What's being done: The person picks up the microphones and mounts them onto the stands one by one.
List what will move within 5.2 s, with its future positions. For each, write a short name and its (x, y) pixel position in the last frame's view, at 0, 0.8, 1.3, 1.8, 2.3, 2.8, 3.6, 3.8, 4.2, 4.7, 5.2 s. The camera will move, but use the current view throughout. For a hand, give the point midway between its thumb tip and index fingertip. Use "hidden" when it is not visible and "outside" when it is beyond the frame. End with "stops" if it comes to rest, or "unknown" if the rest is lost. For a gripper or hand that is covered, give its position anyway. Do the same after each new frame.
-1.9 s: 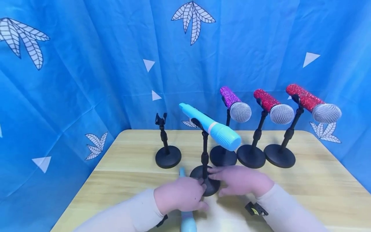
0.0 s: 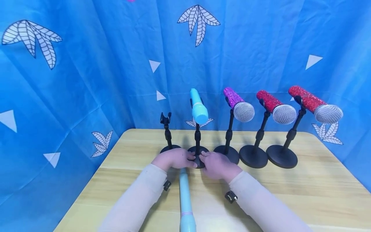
black microphone stand: (198, 142) (196, 142) (191, 159) stops
pale turquoise toy microphone: (185, 205) (185, 205) (185, 205) (201, 202) (193, 194) (185, 168) (178, 137) (180, 130) (176, 125) (170, 126) (167, 121)
black microphone stand: (169, 139) (169, 139) (169, 139) (169, 141) (168, 144) (172, 157) (175, 163) stops
left hand: (194, 162) (175, 151) (164, 130) (167, 130) (166, 134) (171, 147) (175, 155) stops
right hand: (199, 163) (196, 163) (191, 181) (193, 194) (191, 186) (186, 162) (179, 137) (177, 131) (173, 127) (167, 130) (166, 140)

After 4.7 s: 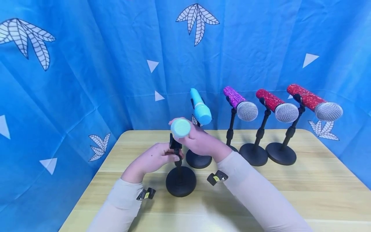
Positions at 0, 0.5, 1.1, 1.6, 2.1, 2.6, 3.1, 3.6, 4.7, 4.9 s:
pale turquoise toy microphone: (180, 128) (176, 123) (175, 130) (175, 138) (175, 145) (176, 147) stops
black microphone stand: (179, 165) (178, 165) (178, 165) (178, 166) (179, 166) (179, 170) (181, 180) stops
right hand: (170, 131) (168, 141) (168, 142) (168, 142) (168, 144) (168, 144) (168, 145) (169, 143) (185, 175) (185, 186)

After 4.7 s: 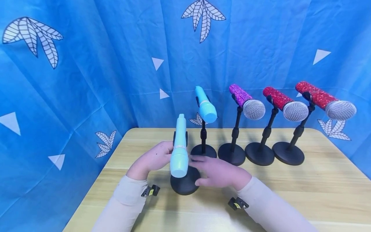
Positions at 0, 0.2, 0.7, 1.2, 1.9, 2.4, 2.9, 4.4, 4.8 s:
pale turquoise toy microphone: (180, 147) (180, 147) (180, 147) (180, 147) (181, 147) (181, 147) (181, 146) (174, 131) (174, 130)
black microphone stand: (185, 179) (185, 178) (185, 178) (185, 178) (185, 180) (185, 180) (185, 180) (182, 161) (181, 161)
left hand: (182, 154) (183, 156) (181, 157) (182, 156) (185, 157) (177, 155) (177, 154) (176, 146) (177, 145)
right hand: (189, 173) (189, 184) (190, 187) (190, 186) (191, 186) (188, 182) (177, 155) (176, 160) (176, 153)

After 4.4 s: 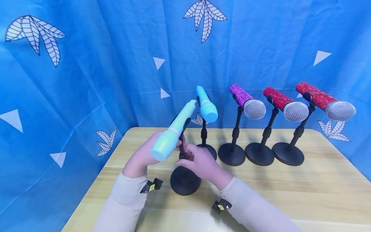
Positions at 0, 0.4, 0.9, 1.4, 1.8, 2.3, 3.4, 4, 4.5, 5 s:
pale turquoise toy microphone: (174, 130) (175, 130) (176, 130) (176, 131) (176, 131) (176, 131) (176, 131) (176, 131) (175, 130) (168, 121)
black microphone stand: (183, 160) (182, 160) (182, 161) (182, 164) (182, 165) (183, 164) (183, 163) (182, 163) (182, 162) (175, 152)
left hand: (177, 145) (178, 144) (179, 145) (179, 145) (178, 143) (179, 143) (173, 174) (180, 191) (179, 191) (172, 183)
right hand: (176, 160) (177, 152) (177, 156) (177, 159) (177, 160) (177, 159) (191, 178) (192, 195) (190, 195) (183, 182)

